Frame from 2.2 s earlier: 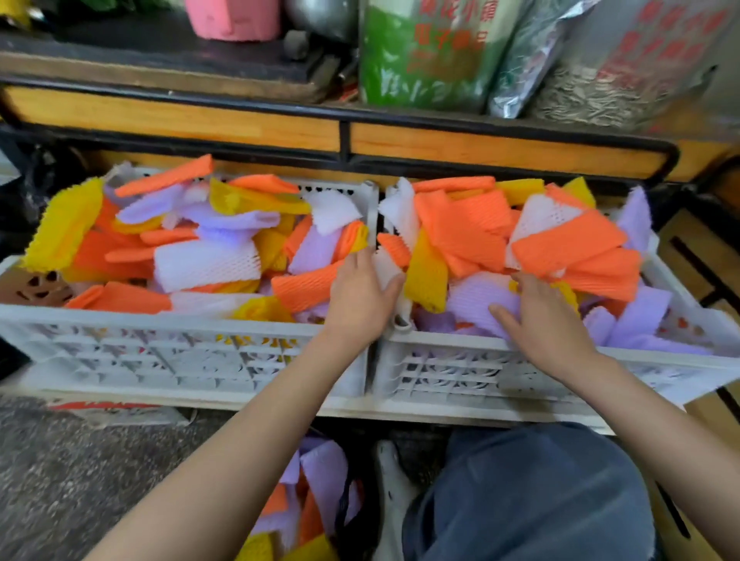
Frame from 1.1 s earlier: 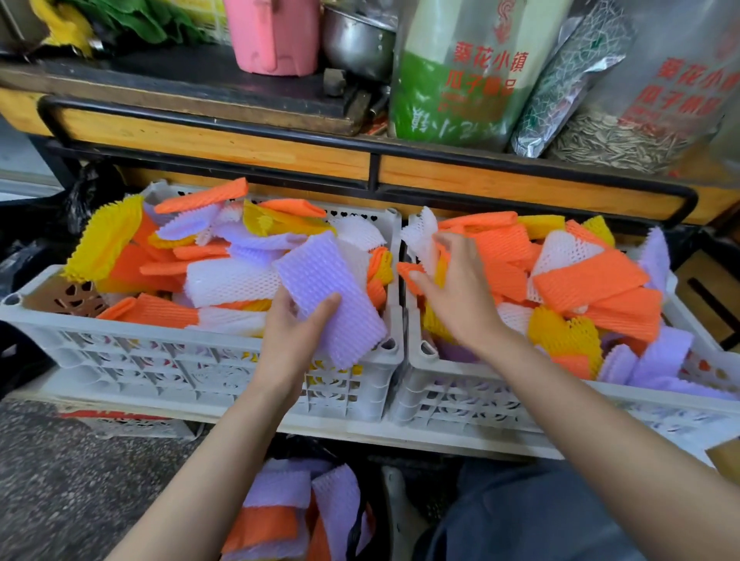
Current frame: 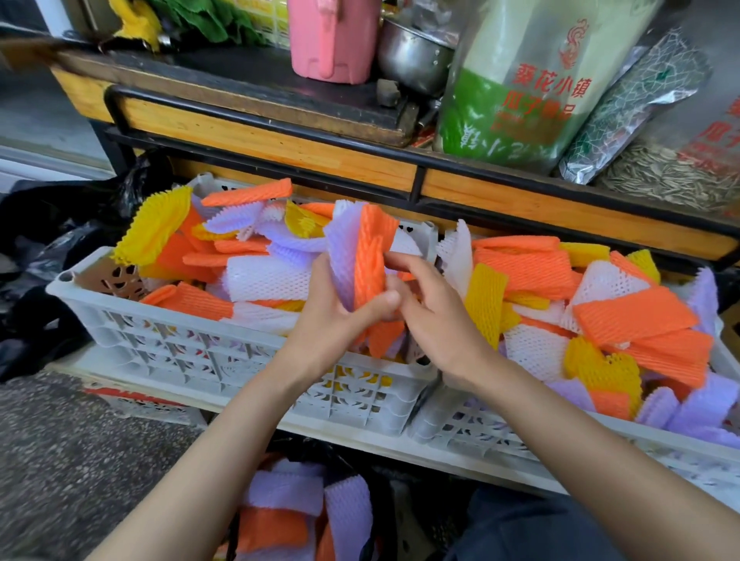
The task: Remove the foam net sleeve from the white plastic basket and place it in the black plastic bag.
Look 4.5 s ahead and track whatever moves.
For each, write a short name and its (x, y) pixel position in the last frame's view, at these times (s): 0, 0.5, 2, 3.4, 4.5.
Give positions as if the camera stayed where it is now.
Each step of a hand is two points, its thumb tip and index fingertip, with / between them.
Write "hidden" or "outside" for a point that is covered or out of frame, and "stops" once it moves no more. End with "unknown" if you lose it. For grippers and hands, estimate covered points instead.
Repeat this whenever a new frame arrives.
purple foam net sleeve: (343, 249) (292, 230) (348, 261) (254, 456) (348, 509)
orange foam net sleeve: (373, 268) (331, 270) (377, 307) (266, 484) (336, 542)
white foam net sleeve: (458, 257) (453, 251) (470, 299) (299, 437) (321, 493)
yellow foam net sleeve: (483, 303) (483, 303) (476, 350) (298, 506) outside
left hand: (397, 291)/(361, 259) (336, 273)/(305, 245) (375, 302)/(347, 276) (300, 490)/(265, 457) (346, 549)/(333, 497)
right hand: (382, 272)/(375, 252) (434, 268)/(464, 249) (472, 316)/(493, 323) (352, 526)/(389, 492) (381, 505)/(374, 517)

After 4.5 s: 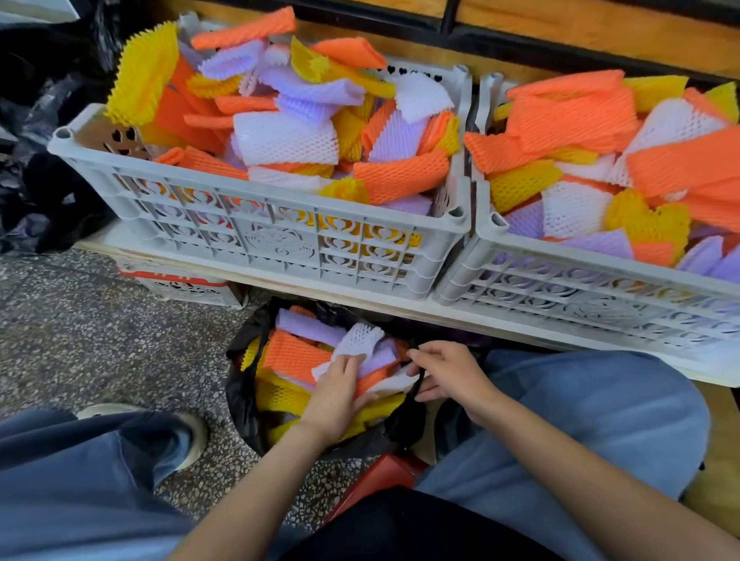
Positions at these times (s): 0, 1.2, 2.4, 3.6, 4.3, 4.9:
purple foam net sleeve: (379, 356) (386, 376) hidden hidden hidden hidden
orange foam net sleeve: (370, 381) (372, 401) hidden hidden hidden hidden
white foam net sleeve: (353, 347) (358, 372) stops
orange foam net sleeve: (400, 177) (415, 175) (347, 119) (256, 167) (304, 166) (254, 143)
orange foam net sleeve: (495, 152) (484, 150) (358, 134) (266, 189) (319, 200) hidden
yellow foam net sleeve: (345, 191) hidden hidden (355, 189) (324, 131) (300, 141)
left hand: (378, 388)/(364, 351) (398, 175)/(400, 157) (363, 104)/(352, 106) (213, 151)/(200, 142) (299, 99)/(316, 104) (292, 136)/(249, 119)
right hand: (410, 351)/(403, 360) (484, 163)/(482, 132) (365, 114)/(353, 82) (351, 177)/(365, 191) (350, 187)/(350, 162) (425, 135)/(444, 91)

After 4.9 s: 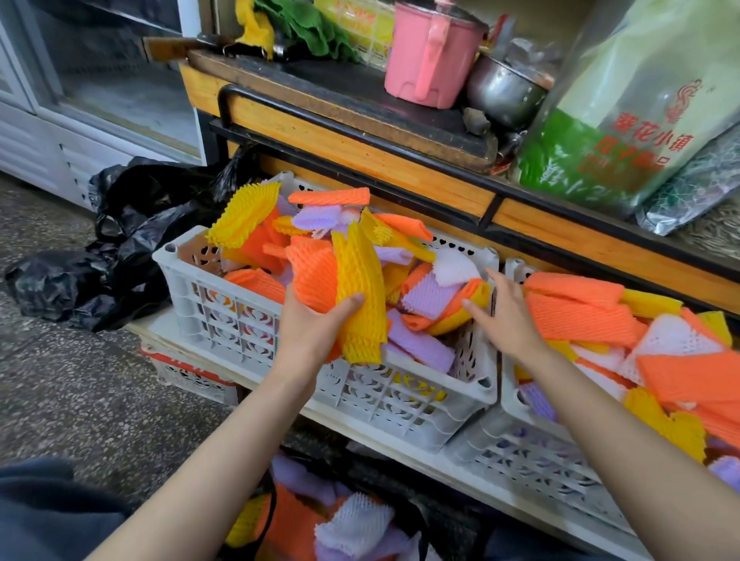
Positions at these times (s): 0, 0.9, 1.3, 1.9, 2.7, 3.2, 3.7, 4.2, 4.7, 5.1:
orange foam net sleeve: (314, 278) (346, 292) (314, 349) (236, 448) (298, 502) hidden hidden hidden hidden hidden
yellow foam net sleeve: (361, 295) (391, 313) (353, 372) hidden hidden hidden hidden hidden hidden hidden
orange and yellow foam net sleeves: (462, 304) (491, 255) (376, 350) (281, 474) (370, 545) (361, 512) (374, 508) (368, 499) (378, 525) (377, 521)
left hand: (359, 295)/(325, 271) (390, 311)/(358, 282) (354, 357)/(337, 335) (298, 470)/(275, 448) outside/(363, 507) (363, 495)/(336, 481) (379, 526)/(354, 466) (338, 528)/(372, 487) (356, 524)/(378, 478) (400, 489)/(405, 453)
right hand: (460, 303)/(479, 270) (514, 259)/(537, 228) (395, 405)/(400, 379) (334, 521)/(339, 486) (418, 532)/(417, 551) (416, 520)/(415, 530) (414, 501)/(416, 510) (414, 499)/(415, 508) (423, 519)/(423, 515) (467, 471)/(461, 449)

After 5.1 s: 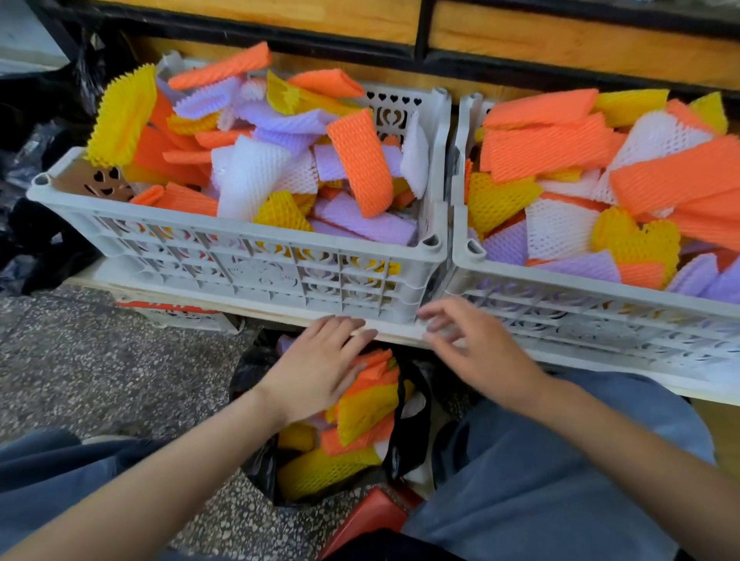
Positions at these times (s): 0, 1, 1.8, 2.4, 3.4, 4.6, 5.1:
orange foam net sleeve: (361, 162) (368, 198) (182, 172) (109, 247) (98, 268) (72, 189) (52, 201)
yellow foam net sleeve: (501, 200) (518, 165) (204, 151) (122, 212) (63, 207) (87, 165) (64, 180)
white foam net sleeve: (249, 177) (249, 177) (240, 184) (233, 189) (114, 205) (107, 204) (86, 216)
purple foam net sleeve: (286, 119) (286, 119) (286, 119) (286, 119) (264, 125) (198, 194) (171, 200)
yellow foam net sleeve: (303, 98) (303, 98) (303, 98) (303, 98) (303, 98) (303, 98) (324, 137)
left hand: (367, 364)/(370, 331) (323, 209)/(334, 182) (207, 158)/(219, 157) (116, 221)/(114, 212) (101, 217)/(94, 209) (130, 182)/(147, 184) (118, 191)/(115, 193)
right hand: (424, 333)/(415, 314) (514, 162)/(524, 151) (233, 188)/(216, 176) (240, 190)/(245, 146) (236, 161)/(244, 113) (189, 160)/(166, 164) (327, 161)/(333, 144)

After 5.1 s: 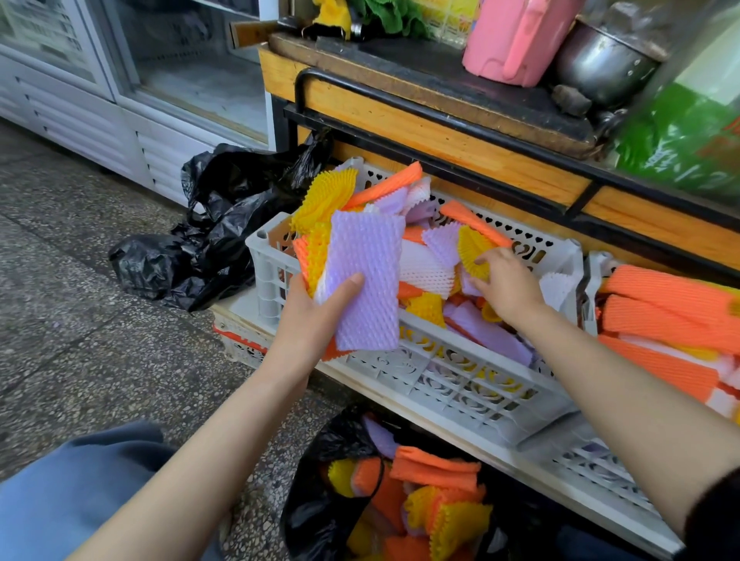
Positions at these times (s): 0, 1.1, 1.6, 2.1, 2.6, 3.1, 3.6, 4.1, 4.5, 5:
orange foam net sleeve: (305, 266) (368, 324) (422, 514) (380, 477) (391, 460) (457, 536) (406, 506) (365, 481) (346, 500) (364, 490)
yellow foam net sleeve: (317, 252) (368, 318) (370, 363) (372, 401) hidden hidden hidden hidden hidden hidden
white foam net sleeve: (324, 283) (429, 266) hidden hidden hidden hidden hidden hidden hidden hidden
purple foam net sleeve: (365, 280) (426, 361) (419, 418) (402, 448) (404, 476) (440, 479) (413, 434) (329, 538) (341, 543) (358, 551)
yellow foam net sleeve: (476, 254) (483, 319) (470, 418) (438, 423) (438, 462) (472, 459) (387, 464) (328, 560) outside outside
left hand: (360, 273)/(334, 266) (430, 359)/(393, 329) (404, 412)/(422, 416) (407, 427)/(388, 414) (436, 483)/(420, 457) (405, 474)/(383, 457) (330, 455)/(328, 474) (313, 471)/(318, 474) (306, 482)/(315, 478) (328, 484)/(326, 481)
right hand: (475, 274)/(480, 262) (463, 330)/(488, 285) (458, 408)/(451, 393) (439, 420)/(452, 409) (429, 475)/(424, 466) (464, 469)/(466, 459) (402, 477)/(431, 429) (361, 529)/(345, 517) (351, 548)/(331, 512) (378, 500)/(365, 473)

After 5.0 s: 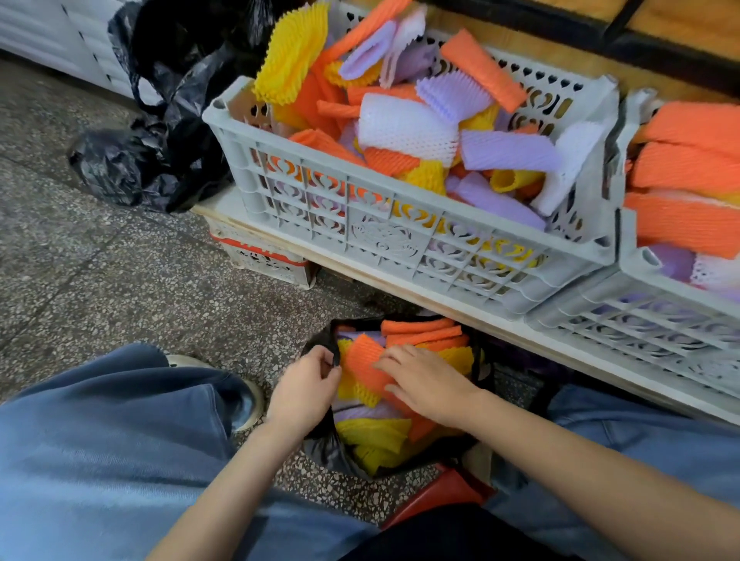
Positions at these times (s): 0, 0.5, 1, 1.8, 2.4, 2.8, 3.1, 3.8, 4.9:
orange foam net sleeve: (370, 364) (396, 354) (396, 354) (396, 354) hidden hidden hidden hidden hidden
white foam net sleeve: (407, 128) (407, 128) (430, 138) (535, 90) outside outside outside outside (694, 130)
purple foam net sleeve: (510, 152) (510, 152) (499, 150) (566, 125) outside outside outside outside (711, 154)
left hand: (337, 362)/(335, 360) (409, 133)/(408, 113) (418, 133)/(406, 87) (600, 39)/(542, 86) outside outside outside outside outside
right hand: (385, 372)/(371, 351) (506, 163)/(511, 128) (519, 160)/(525, 157) (575, 134)/(578, 89) outside outside outside outside outside

